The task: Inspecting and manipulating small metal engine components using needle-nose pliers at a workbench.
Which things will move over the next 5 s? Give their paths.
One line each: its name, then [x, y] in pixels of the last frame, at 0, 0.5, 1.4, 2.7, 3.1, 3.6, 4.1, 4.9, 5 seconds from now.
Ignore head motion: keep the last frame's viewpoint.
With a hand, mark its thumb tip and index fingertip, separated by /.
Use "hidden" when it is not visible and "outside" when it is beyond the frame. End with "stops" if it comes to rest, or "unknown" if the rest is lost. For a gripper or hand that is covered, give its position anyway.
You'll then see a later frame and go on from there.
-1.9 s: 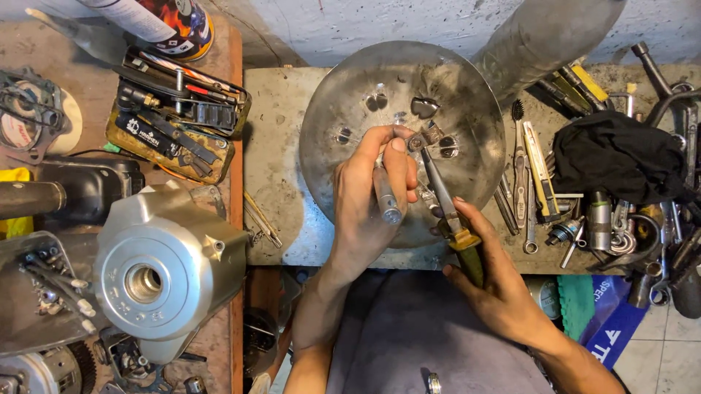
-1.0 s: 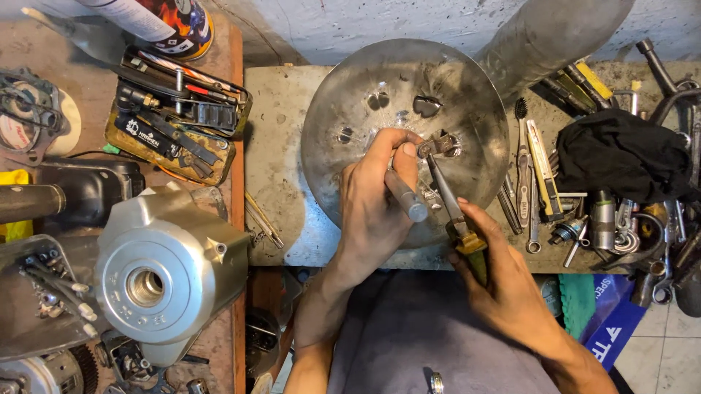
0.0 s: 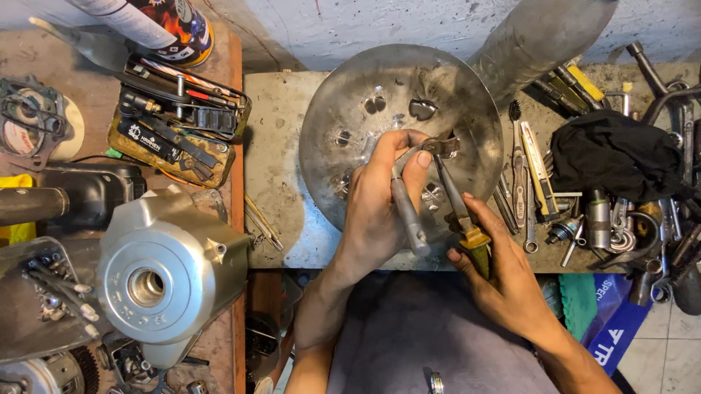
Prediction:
needle-nose pliers with yellow-green handles: [469, 230] [469, 229] [470, 228] [471, 236] [474, 233] [484, 248] [489, 233] [504, 220] [502, 222]
metal lever arm with shaft: [400, 189] [402, 187] [417, 198] [403, 217] [411, 216] [418, 234] [429, 238] [452, 242] [453, 243]
left hand: [423, 156]/[422, 141] [427, 161]/[428, 142] [430, 162]/[429, 152] [423, 181]/[427, 160] [438, 181]/[434, 159] [452, 197]/[445, 176] [458, 198]/[450, 174] [456, 200]/[447, 177] [456, 201]/[449, 180]
right hand: [448, 256]/[466, 198] [453, 252]/[473, 196] [470, 254]/[477, 194] [451, 259]/[469, 210] [453, 252]/[471, 204] [457, 265]/[465, 245] [488, 248]/[482, 216] [507, 242]/[539, 165] [506, 243]/[522, 176]

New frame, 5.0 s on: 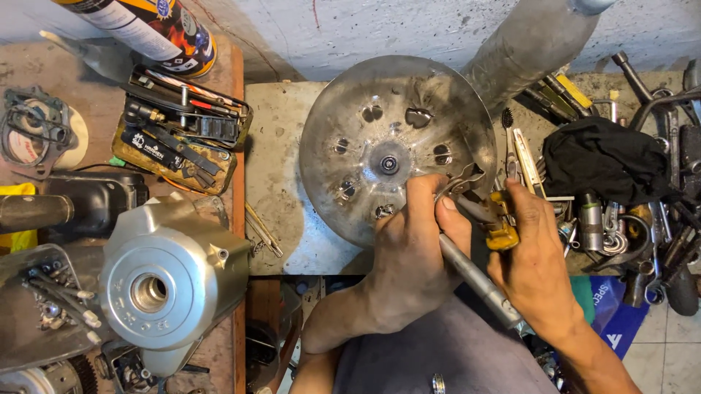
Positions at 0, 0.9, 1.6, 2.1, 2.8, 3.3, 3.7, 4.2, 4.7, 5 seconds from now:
needle-nose pliers with yellow-green handles: [496, 224] [489, 248] [498, 254] [508, 229] [508, 223] [509, 221] [509, 218] [522, 206] [554, 192] [556, 200]
metal lever arm with shaft: [447, 244] [437, 254] [404, 233] [388, 220] [402, 230] [404, 227] [411, 223] [433, 225] [417, 243] [408, 240]
left hand: [449, 203]/[442, 183] [444, 210]/[444, 182] [424, 202]/[422, 170] [414, 204]/[408, 186] [423, 208]/[416, 194] [426, 209]/[415, 193] [430, 202]/[420, 189] [444, 208]/[434, 197] [440, 209]/[442, 186] [433, 202]/[438, 176]
right hand: [500, 244]/[514, 179] [491, 274]/[480, 217] [495, 277]/[479, 214] [521, 254]/[503, 189] [519, 249]/[515, 185] [523, 248]/[512, 188] [516, 246]/[515, 184] [527, 230]/[530, 187] [557, 215]/[584, 155] [566, 230]/[583, 141]

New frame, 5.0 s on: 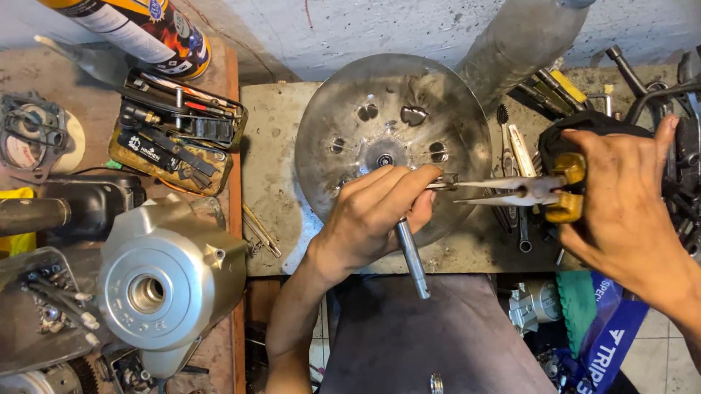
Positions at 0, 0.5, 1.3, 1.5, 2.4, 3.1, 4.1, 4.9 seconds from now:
needle-nose pliers with yellow-green handles: [550, 190] [554, 183] [534, 179] [542, 180] [526, 187] [521, 204] [549, 179] [494, 260]
metal lever arm with shaft: [404, 232] [414, 238] [403, 223] [404, 229] [413, 221] [413, 236] [443, 212] [373, 222]
left hand: [428, 195]/[432, 168] [429, 201]/[434, 171] [425, 200]/[425, 182] [429, 204]/[431, 184] [432, 198]/[427, 187] [428, 209]/[431, 204] [423, 234]/[433, 213] [465, 243]/[433, 228]
right hand: [561, 221]/[574, 131] [564, 217]/[586, 148] [562, 211]/[560, 157] [560, 206]/[563, 139] [545, 215]/[537, 167] [546, 230]/[524, 198] [473, 197]/[493, 180] [461, 280]/[452, 250]

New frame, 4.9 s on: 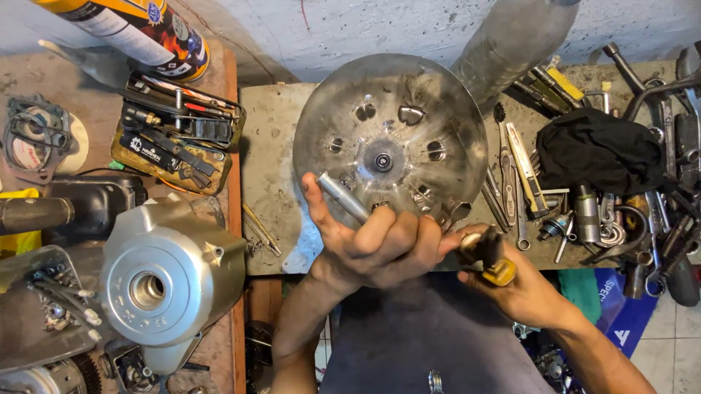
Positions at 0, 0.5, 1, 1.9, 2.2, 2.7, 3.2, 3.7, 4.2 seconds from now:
needle-nose pliers with yellow-green handles: [490, 257] [482, 260] [475, 249] [477, 261] [476, 273] [476, 262] [533, 213] [506, 126] [488, 153]
metal lever arm with shaft: [367, 219] [360, 211] [424, 196] [438, 222] [442, 238] [368, 240] [415, 185] [404, 160] [371, 150]
left hand: [458, 239]/[426, 224] [434, 234]/[431, 223] [429, 208]/[422, 188] [473, 237]/[440, 214] [477, 254]/[443, 237] [438, 290]/[442, 290] [430, 192]/[422, 176] [429, 146]/[431, 137] [384, 124]/[393, 123]
right hand: [458, 278]/[448, 247] [476, 288]/[464, 224] [464, 286]/[443, 227] [466, 285]/[460, 224] [465, 288]/[452, 243] [454, 274]/[462, 230] [487, 214]/[507, 194] [446, 143]/[473, 112] [457, 186]/[463, 143]

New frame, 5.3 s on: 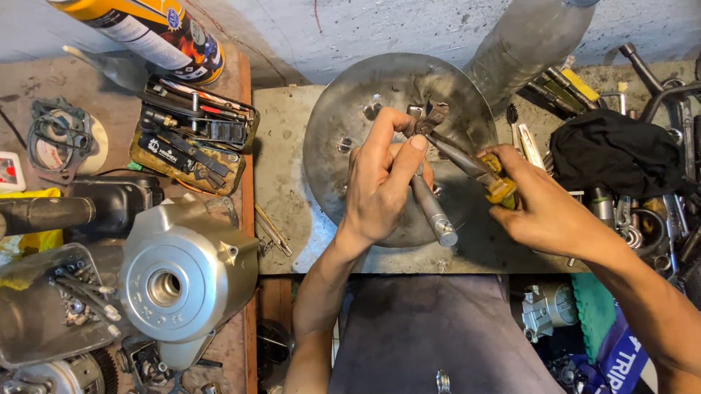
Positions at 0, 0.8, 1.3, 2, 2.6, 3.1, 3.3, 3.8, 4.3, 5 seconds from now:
needle-nose pliers with yellow-green handles: [490, 176] [511, 179] [535, 177] [520, 176] [524, 178] [528, 179] [516, 176] [510, 167] [504, 163] [508, 168]
metal lever arm with shaft: [418, 181] [440, 203] [413, 193] [421, 204] [419, 216] [429, 210] [420, 197] stops
left hand: [419, 140]/[416, 133] [439, 154]/[439, 120] [427, 169]/[443, 127] [424, 168]/[414, 133] [426, 155]/[423, 158] [415, 157]/[423, 154] [401, 153]/[421, 151] [391, 155]/[424, 145] [401, 149]/[427, 144] [406, 152]/[432, 148]
right hand: [495, 210]/[483, 155] [521, 209]/[516, 164] [551, 205]/[526, 143] [537, 209]/[532, 155] [544, 207]/[548, 162] [551, 210]/[547, 158] [533, 211]/[529, 151] [512, 195]/[534, 129] [515, 195]/[517, 133] [516, 203]/[526, 150]

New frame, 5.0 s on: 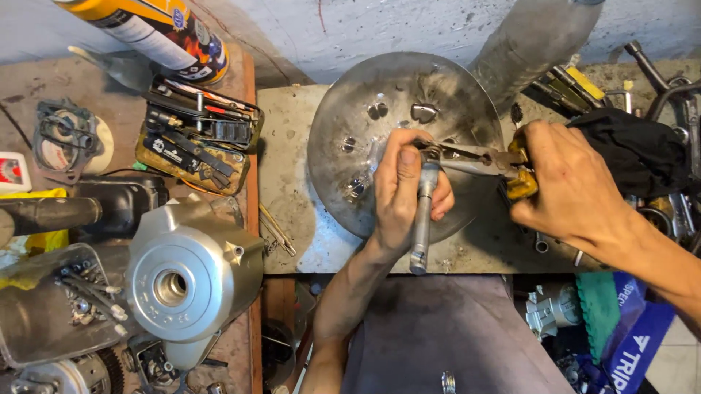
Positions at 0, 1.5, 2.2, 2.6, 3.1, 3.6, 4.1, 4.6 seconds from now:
needle-nose pliers with yellow-green handles: [510, 164] [551, 180] [554, 197] stops
metal lever arm with shaft: [426, 190] [425, 212] [447, 233] [469, 240] [471, 218] [454, 213] [447, 171] [423, 186]
left hand: [409, 148]/[434, 144] [387, 199]/[410, 180] [435, 193]/[427, 180] [445, 186]/[439, 188] [446, 228]/[439, 197] [424, 220]/[419, 195] [389, 183]/[373, 165] [442, 214]/[437, 194]
right hand: [519, 199]/[529, 145] [539, 199]/[570, 175] [465, 242]/[443, 188] [450, 219]/[438, 199] [472, 231]/[484, 206] [460, 240]/[474, 195] [463, 216]/[449, 201] [447, 215]/[448, 189]

